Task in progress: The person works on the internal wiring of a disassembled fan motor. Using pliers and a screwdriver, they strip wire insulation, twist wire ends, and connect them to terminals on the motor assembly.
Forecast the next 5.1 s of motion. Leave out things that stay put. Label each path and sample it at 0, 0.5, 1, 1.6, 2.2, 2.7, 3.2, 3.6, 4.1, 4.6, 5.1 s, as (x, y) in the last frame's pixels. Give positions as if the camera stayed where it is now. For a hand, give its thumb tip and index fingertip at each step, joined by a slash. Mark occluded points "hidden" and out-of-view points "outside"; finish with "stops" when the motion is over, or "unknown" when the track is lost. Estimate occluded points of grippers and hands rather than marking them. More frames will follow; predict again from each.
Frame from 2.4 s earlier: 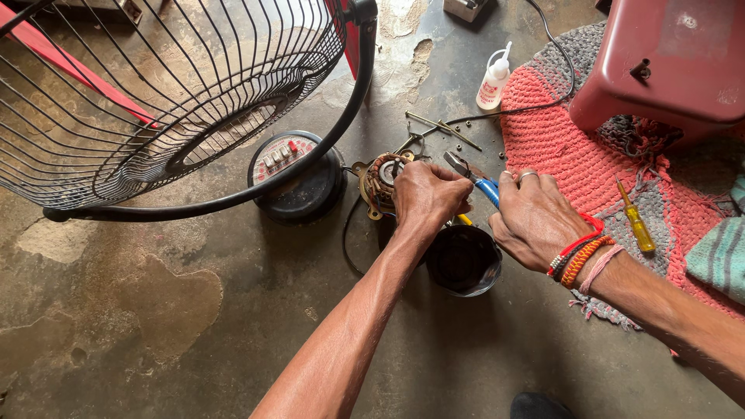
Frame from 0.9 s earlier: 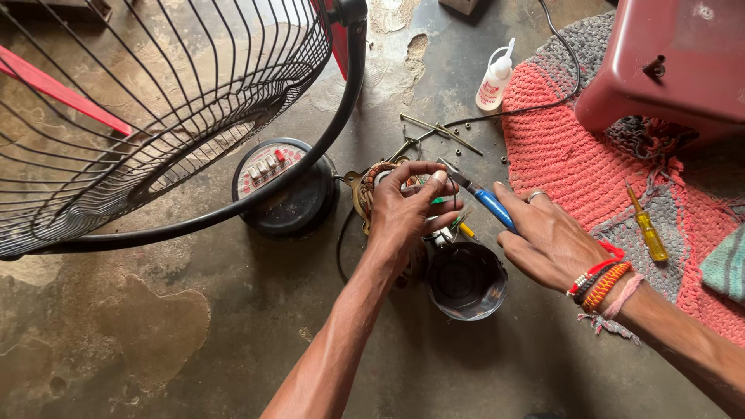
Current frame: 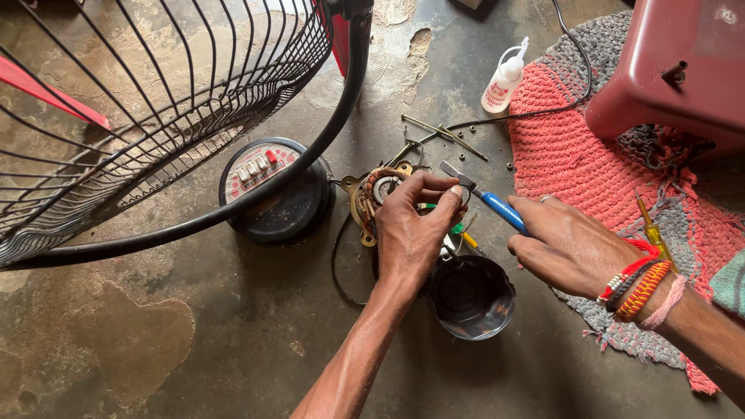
right hand: (510, 241)/(515, 222) (510, 245)/(519, 218) (513, 246)/(511, 189) (510, 247)/(506, 189) (510, 245)/(510, 191) (513, 245)/(511, 189) (511, 244)/(510, 187) (511, 244)/(507, 187) (511, 245)/(507, 188) (510, 241)/(502, 188) (506, 237)/(493, 192)

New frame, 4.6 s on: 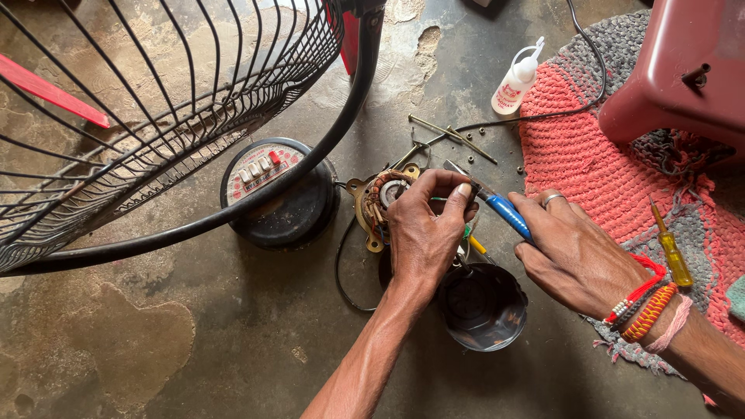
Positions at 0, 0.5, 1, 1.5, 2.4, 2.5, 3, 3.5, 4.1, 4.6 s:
blue-handled cutting pliers: (498, 204) (498, 204) (497, 204) (496, 204) (498, 207) (496, 206) (483, 203) (482, 201) (527, 249) (527, 249)
thin black motor lead wire: (473, 196) (473, 196) (472, 195) (471, 195) (458, 186) (455, 184) hidden hidden (487, 200) (492, 194)
left hand: (465, 188)/(468, 182) (464, 188)/(468, 180) (463, 188)/(467, 182) (463, 188)/(467, 182) (469, 192)/(460, 176) (466, 197)/(454, 176) (462, 192)/(447, 182) (458, 196)/(457, 197) (479, 202)/(481, 205) (474, 199)/(482, 201)
right hand: (522, 249)/(514, 193) (518, 244)/(504, 197) (514, 248)/(508, 197) (511, 245)/(502, 200) (505, 235)/(508, 216) (512, 237)/(506, 205) (488, 226)/(500, 230) (491, 227)/(497, 238) (505, 204)/(495, 186) (503, 190)/(499, 177)

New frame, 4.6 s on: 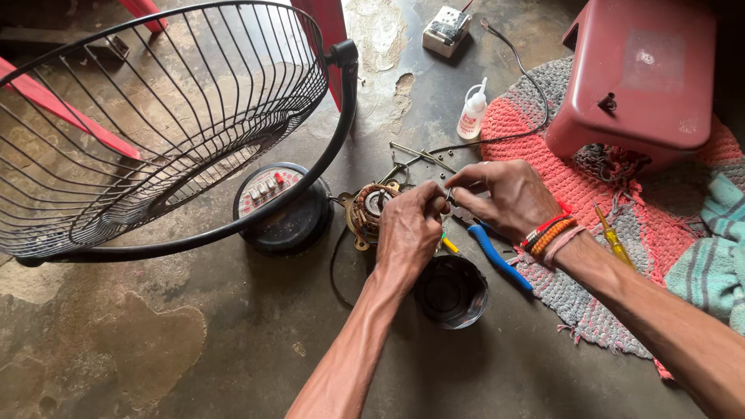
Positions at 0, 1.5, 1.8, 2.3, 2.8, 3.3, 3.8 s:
thin black motor lead wire: (448, 198) (429, 229) (436, 231) (441, 223) (441, 217) (433, 225) (443, 217)
left hand: (434, 202)/(441, 203) (407, 213)/(402, 207) (427, 218)/(415, 195) (441, 225)/(433, 223) (438, 221)/(432, 216) (425, 208)/(431, 220) (436, 217)/(429, 216)
right hand: (456, 193)/(453, 184) (430, 220)/(430, 213) (435, 214)/(430, 212) (440, 208)/(442, 203) (451, 207)/(449, 203) (457, 209)/(455, 193) (460, 196)/(455, 215)

